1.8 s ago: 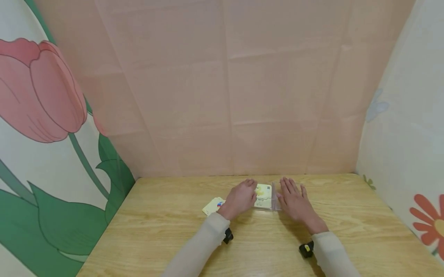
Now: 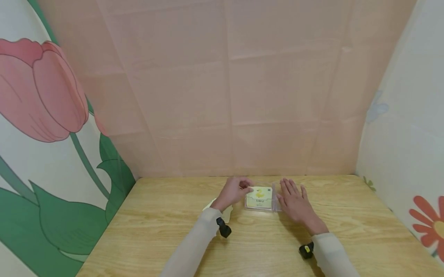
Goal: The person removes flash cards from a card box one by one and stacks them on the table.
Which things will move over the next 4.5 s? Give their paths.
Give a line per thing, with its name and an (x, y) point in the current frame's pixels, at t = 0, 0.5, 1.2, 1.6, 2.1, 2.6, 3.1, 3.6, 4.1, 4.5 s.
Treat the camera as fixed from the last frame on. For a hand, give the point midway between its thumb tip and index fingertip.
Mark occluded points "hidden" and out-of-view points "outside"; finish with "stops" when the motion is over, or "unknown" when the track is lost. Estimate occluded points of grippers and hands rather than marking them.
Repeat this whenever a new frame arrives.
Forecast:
"two" flash card with yellow duck: (259, 197) (260, 197) (260, 195) (259, 191) (255, 186) (251, 182) (244, 184) (236, 190) (228, 197) (224, 202)
left hand: (262, 188) (262, 188) (260, 185) (258, 181) (253, 178) (249, 175) (242, 177) (234, 182) (227, 188) (224, 192)

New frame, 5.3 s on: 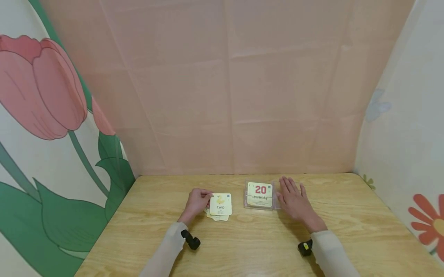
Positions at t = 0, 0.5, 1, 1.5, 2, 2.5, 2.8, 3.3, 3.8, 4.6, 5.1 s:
left hand: (221, 194) (219, 195) (218, 195) (218, 194) (222, 191) (229, 188) (235, 186) (243, 183) (248, 183) (261, 184) (264, 184)

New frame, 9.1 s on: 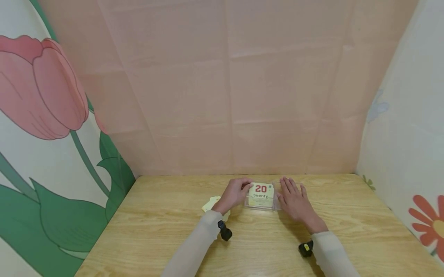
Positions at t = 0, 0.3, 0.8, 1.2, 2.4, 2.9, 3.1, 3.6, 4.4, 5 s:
"20 twenty" flash card: (261, 193) (260, 189) (253, 182) (248, 181) (231, 190) (228, 194) (226, 195) (221, 199) (221, 204) (221, 205)
left hand: (262, 184) (261, 180) (252, 174) (247, 174) (230, 182) (227, 185) (225, 187) (220, 190) (220, 195) (219, 196)

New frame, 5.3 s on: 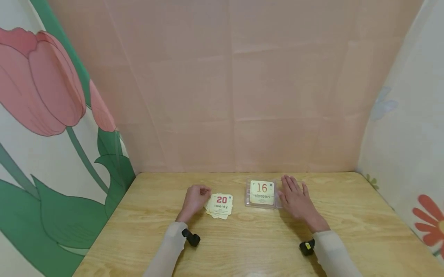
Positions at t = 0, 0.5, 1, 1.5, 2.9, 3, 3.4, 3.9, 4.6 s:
left hand: (219, 192) (229, 186) (240, 179) (248, 177) (265, 184) stops

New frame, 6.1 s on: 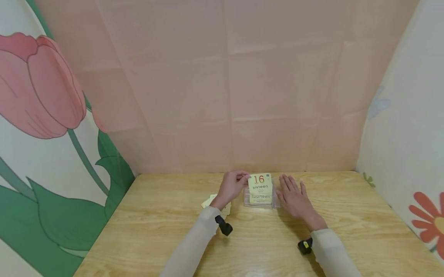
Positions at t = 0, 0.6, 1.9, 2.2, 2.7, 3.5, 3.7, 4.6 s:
"16 sixteen" flash card: (260, 184) (252, 180) (231, 190) (226, 196) (221, 200) stops
left hand: (259, 176) (249, 173) (230, 181) (225, 187) (220, 192) (218, 194) (218, 194) (220, 189)

